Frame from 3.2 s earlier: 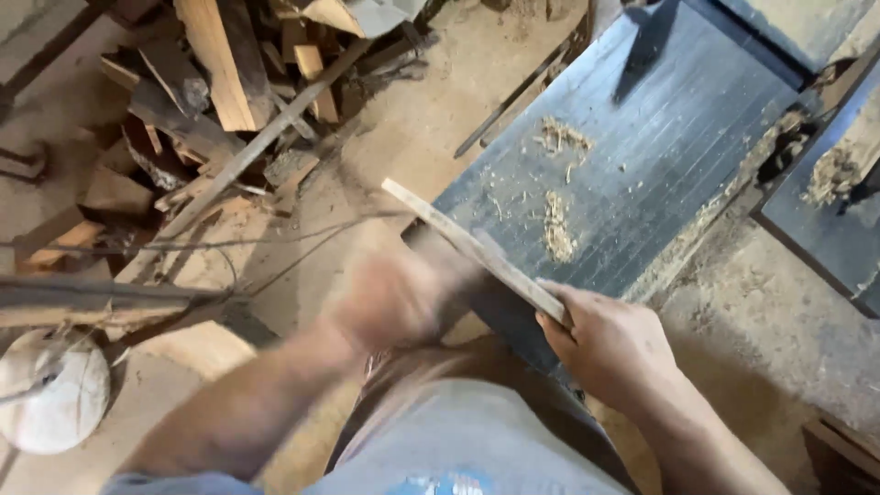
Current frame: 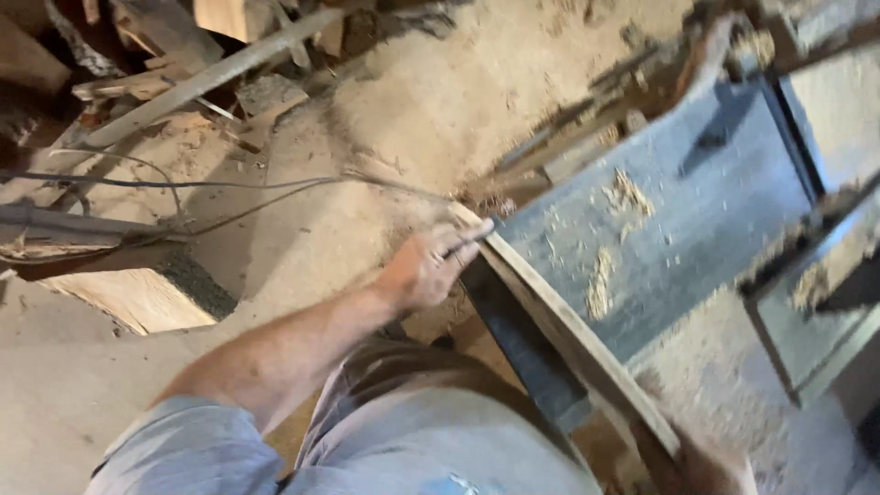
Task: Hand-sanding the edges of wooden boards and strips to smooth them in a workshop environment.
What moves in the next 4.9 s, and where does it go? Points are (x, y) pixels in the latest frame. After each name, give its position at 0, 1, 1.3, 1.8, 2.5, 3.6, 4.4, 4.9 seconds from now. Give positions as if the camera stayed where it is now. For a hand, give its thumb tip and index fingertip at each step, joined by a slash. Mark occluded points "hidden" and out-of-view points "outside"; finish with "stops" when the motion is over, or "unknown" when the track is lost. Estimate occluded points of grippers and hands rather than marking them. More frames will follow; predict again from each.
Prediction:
dark brown half-round wooden board: (561, 327) (657, 406) (636, 393) (651, 408) (644, 403) outside (687, 493) outside
small blue piece of sandpaper: (481, 231) (735, 431) (762, 463) outside outside outside outside outside
left hand: (476, 248)/(493, 225) (698, 455)/(726, 427) (720, 483)/(763, 468) outside outside outside outside/(698, 488) outside
right hand: (639, 429)/(649, 394) outside/(719, 448) (698, 485)/(695, 464) outside/(698, 469) (689, 488)/(688, 458) outside outside outside

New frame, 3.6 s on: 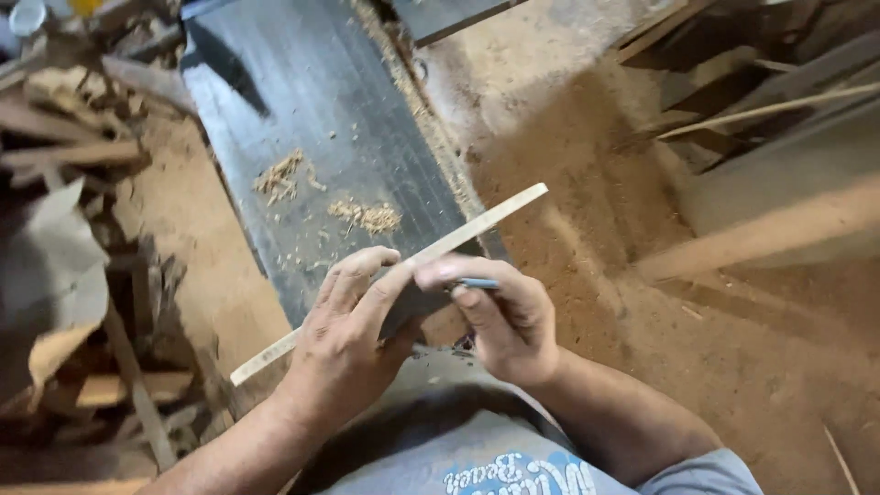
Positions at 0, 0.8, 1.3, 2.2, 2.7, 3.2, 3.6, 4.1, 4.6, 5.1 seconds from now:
dark brown half-round wooden board: (401, 275) (473, 253) (502, 231) (462, 236) (447, 239) (441, 234) (435, 235) (432, 233) (434, 236) (443, 240)
small blue piece of sandpaper: (476, 283) (552, 203) (548, 187) (551, 175) (547, 178) (538, 164) (538, 166) (539, 167) (546, 173) (552, 176)
left hand: (413, 316)/(410, 263) (462, 286)/(470, 241) (479, 272)/(486, 234) (458, 293)/(487, 245) (456, 302)/(485, 249) (463, 288)/(479, 245) (461, 289)/(476, 244) (459, 287)/(475, 242) (457, 295)/(475, 245) (453, 298)/(469, 245)
right hand: (463, 292)/(436, 273) (561, 226)/(559, 201) (565, 212)/(549, 192) (574, 191)/(548, 176) (568, 191)/(547, 182) (553, 172)/(539, 167) (556, 177)/(538, 169) (553, 180)/(539, 171) (569, 193)/(547, 175) (572, 198)/(551, 179)

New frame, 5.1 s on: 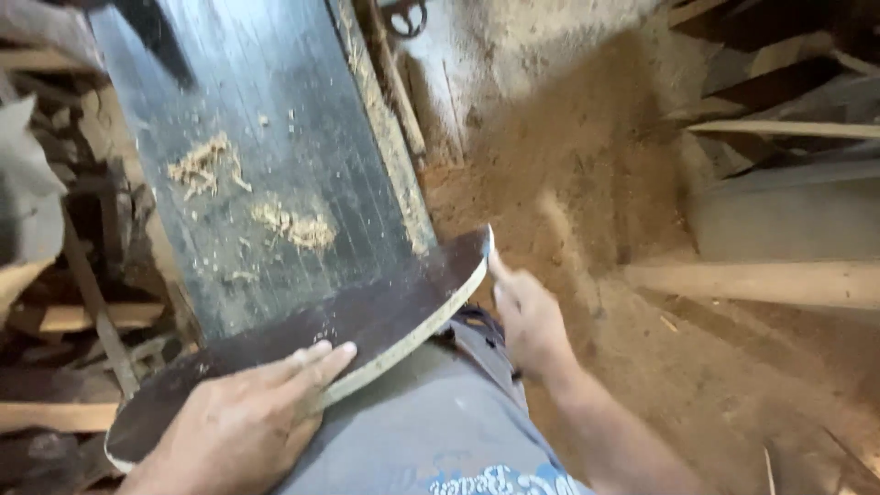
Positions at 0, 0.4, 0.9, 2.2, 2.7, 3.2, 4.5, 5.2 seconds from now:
dark brown half-round wooden board: (319, 337) (327, 328) (334, 326) (323, 333) (324, 331) (314, 350) (207, 408) (209, 387)
small blue piece of sandpaper: (488, 249) (490, 246) (486, 251) (462, 248) (395, 297) (337, 342) (331, 341) (357, 318)
left hand: (313, 414)/(347, 350) (309, 412)/(344, 347) (308, 408)/(345, 334) (292, 385)/(334, 320) (283, 382)/(323, 319) (260, 385)/(286, 360) (138, 449)/(148, 421) (141, 434)/(146, 414)
right hand: (502, 286)/(489, 248) (506, 277)/(493, 243) (502, 289)/(488, 251) (458, 307)/(460, 285) (422, 345)/(409, 313) (364, 372)/(379, 354) (334, 392)/(338, 366) (358, 372)/(358, 333)

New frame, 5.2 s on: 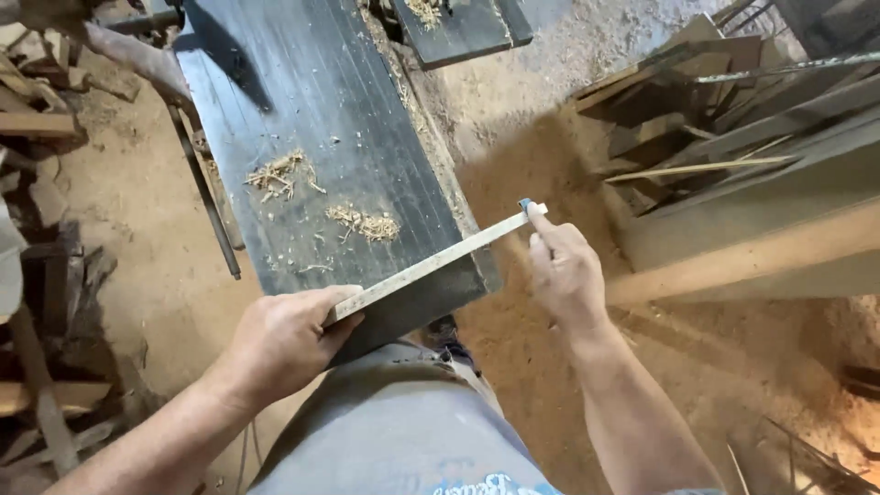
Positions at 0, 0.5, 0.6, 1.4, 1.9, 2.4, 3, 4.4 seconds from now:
dark brown half-round wooden board: (419, 269) (415, 268) (421, 265) (440, 252) stops
left hand: (362, 317)/(360, 304) (353, 311)/(356, 288) (357, 309)/(360, 277) (461, 256)/(436, 253) (464, 259)/(439, 260) (462, 256)/(439, 259) (457, 259)/(438, 259) (465, 254)/(445, 261)
right hand: (528, 249)/(523, 221) (554, 239)/(538, 216) (548, 229)/(534, 211) (538, 201)/(538, 205) (536, 191)/(526, 196) (516, 213)/(505, 209) (503, 217)/(504, 210) (513, 217)/(518, 208)

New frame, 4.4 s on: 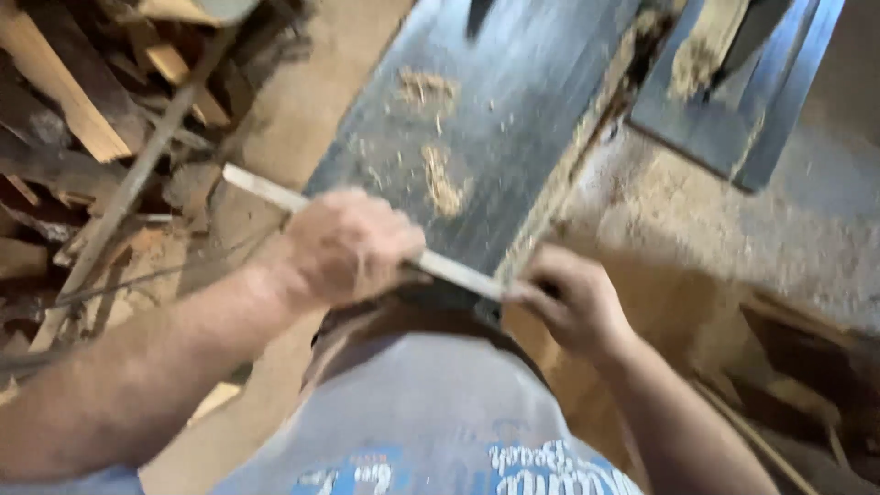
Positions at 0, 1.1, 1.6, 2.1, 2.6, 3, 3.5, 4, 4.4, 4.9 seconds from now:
dark brown half-round wooden board: (406, 256) (411, 261) (409, 265) (409, 267) (409, 262) (409, 270) (343, 265) (387, 266) (359, 255) (347, 248)
small blue piece of sandpaper: (536, 287) (510, 278) (514, 290) (517, 288) (586, 312) (553, 350) (451, 309) (281, 241) (399, 298) (267, 229)
left hand: (423, 275)/(402, 262) (429, 283)/(396, 268) (421, 277)/(398, 265) (414, 269)/(400, 268) (425, 280)/(400, 262) (436, 322)/(430, 249) (463, 369)/(450, 328) (288, 279)/(282, 243) (364, 319)/(408, 283) (248, 294)/(283, 238)
right hand: (498, 295)/(514, 294) (483, 285)/(501, 289) (484, 292)/(501, 289) (477, 293)/(498, 291) (577, 317)/(583, 319) (555, 360)/(550, 344) (460, 328)/(454, 312) (428, 308)/(440, 262) (436, 298)/(463, 302) (429, 302)/(439, 284)

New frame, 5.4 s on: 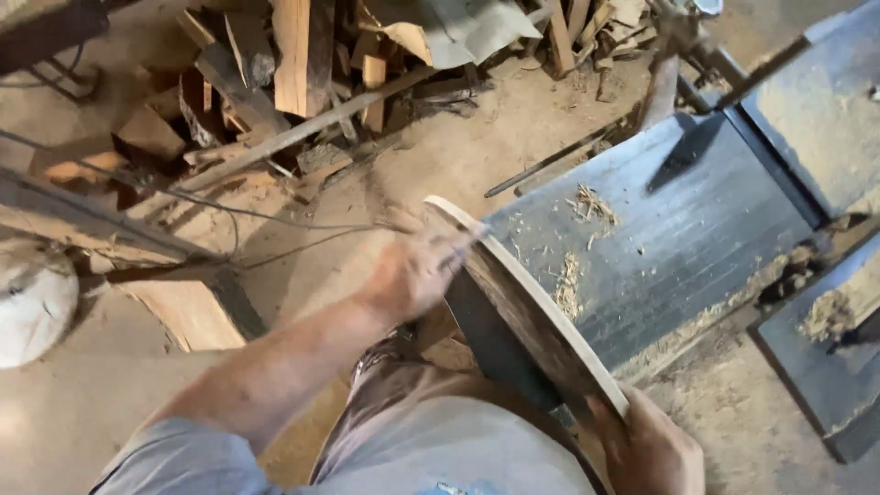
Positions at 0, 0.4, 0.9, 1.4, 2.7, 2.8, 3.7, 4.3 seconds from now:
dark brown half-round wooden board: (533, 319) (498, 260) (483, 264) (516, 308) (502, 297) (502, 293) (500, 267) (496, 256)
small blue piece of sandpaper: (476, 232) (476, 227) (420, 176) (412, 191) (438, 182) (436, 187) (438, 182) (434, 177)
left hand: (453, 258)/(490, 220) (464, 252)/(484, 224) (407, 188)/(433, 178) (404, 197)/(421, 190) (418, 186)/(437, 185) (415, 190)/(437, 189) (417, 187)/(438, 183) (412, 181)/(436, 184)
right hand: (595, 401)/(609, 403) (532, 325)/(556, 286) (511, 310)/(518, 310) (578, 373)/(573, 369) (448, 375)/(481, 309) (446, 367)/(481, 306) (434, 315)/(481, 282) (441, 309)/(480, 268)

